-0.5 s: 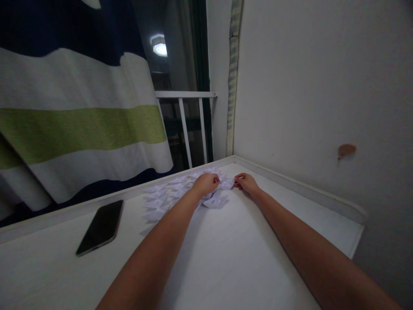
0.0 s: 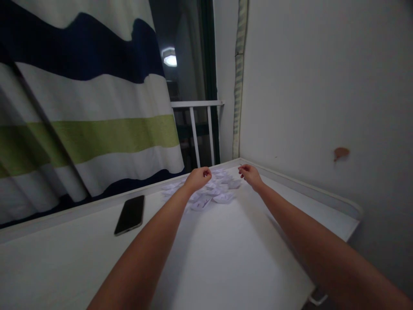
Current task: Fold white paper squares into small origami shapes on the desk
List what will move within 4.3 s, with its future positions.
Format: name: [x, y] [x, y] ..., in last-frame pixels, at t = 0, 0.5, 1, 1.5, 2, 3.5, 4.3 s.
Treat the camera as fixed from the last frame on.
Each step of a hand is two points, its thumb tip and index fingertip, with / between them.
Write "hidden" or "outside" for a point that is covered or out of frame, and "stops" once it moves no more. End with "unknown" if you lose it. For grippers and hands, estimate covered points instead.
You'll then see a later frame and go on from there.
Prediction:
white paper sheet: outside outside outside outside outside [113, 257] [112, 261]
left hand: [209, 176]/[212, 178] [137, 227]/[133, 239] [94, 281]/[82, 308] outside outside [93, 276]/[104, 261] [83, 277]/[92, 255]
right hand: [240, 170]/[239, 171] [168, 204]/[168, 209] [128, 254]/[137, 265] [128, 255]/[135, 266] [127, 260]/[133, 273] [132, 250]/[142, 238] [134, 251]/[138, 235]

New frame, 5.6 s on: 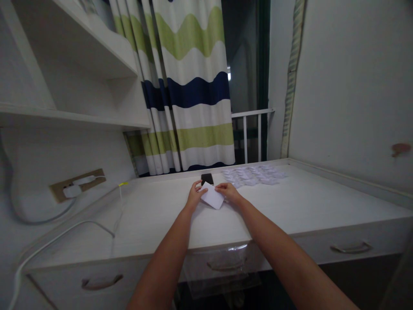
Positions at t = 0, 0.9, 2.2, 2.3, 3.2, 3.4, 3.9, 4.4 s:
white paper sheet: [212, 196] [211, 188] [208, 185] [207, 186] [208, 186] [210, 187] stops
left hand: [208, 189]/[202, 181] [211, 190]/[209, 192] [208, 187]/[207, 188] [208, 187]/[206, 188] [208, 188]/[208, 188] stops

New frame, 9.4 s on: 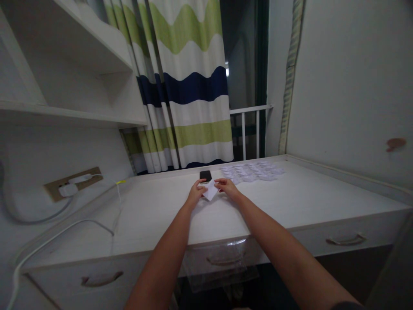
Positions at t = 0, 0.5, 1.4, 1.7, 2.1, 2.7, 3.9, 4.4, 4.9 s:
left hand: [208, 189]/[207, 180] [209, 185]/[206, 185] [209, 184]/[210, 186] [210, 184]/[210, 186] [210, 184]/[210, 186] [210, 185]/[210, 188] [214, 189]/[211, 192] [215, 190]/[212, 193] [212, 187]/[209, 190]
right hand: [213, 186]/[213, 183] [214, 184]/[214, 183] [214, 183]/[216, 186] [214, 184]/[214, 184] [214, 183]/[213, 184] [215, 182]/[215, 182] [218, 179]/[217, 180] [219, 178]/[218, 179] [213, 185]/[219, 188]

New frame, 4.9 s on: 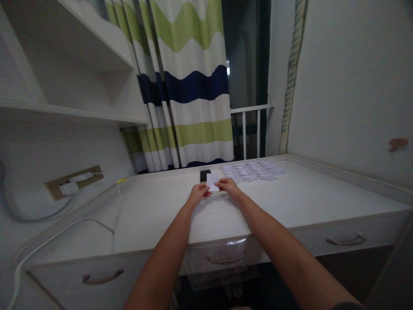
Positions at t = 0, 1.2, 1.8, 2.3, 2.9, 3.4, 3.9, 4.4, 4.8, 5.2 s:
white paper sheet: [212, 183] [212, 192] [209, 191] [210, 190] [209, 192] [208, 194] stops
left hand: [212, 186]/[210, 190] [211, 183]/[209, 185] [215, 188]/[210, 187] [205, 190]/[205, 182] [208, 185]/[207, 184] [205, 185]/[205, 187] [204, 183]/[203, 185] [203, 182]/[202, 185] [203, 182]/[203, 184] [204, 180]/[203, 181]
right hand: [214, 184]/[220, 188] [210, 191]/[210, 182] [211, 185]/[214, 184] [213, 188]/[214, 183] [213, 189]/[213, 185] [211, 187]/[210, 186] [212, 188]/[205, 185] [211, 192]/[203, 189] [207, 188]/[205, 189] [208, 189]/[208, 185]

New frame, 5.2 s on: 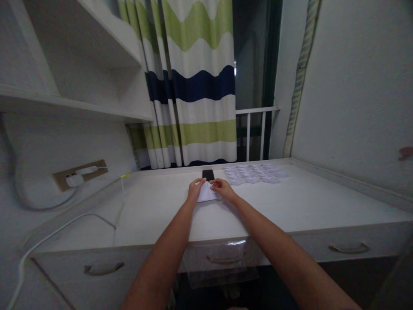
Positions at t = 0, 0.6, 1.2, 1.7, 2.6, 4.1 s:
left hand: [206, 179]/[205, 180] [214, 189]/[211, 185] [214, 191]/[212, 186] [215, 193]/[214, 188] [211, 188]/[209, 184] [214, 191]/[212, 186]

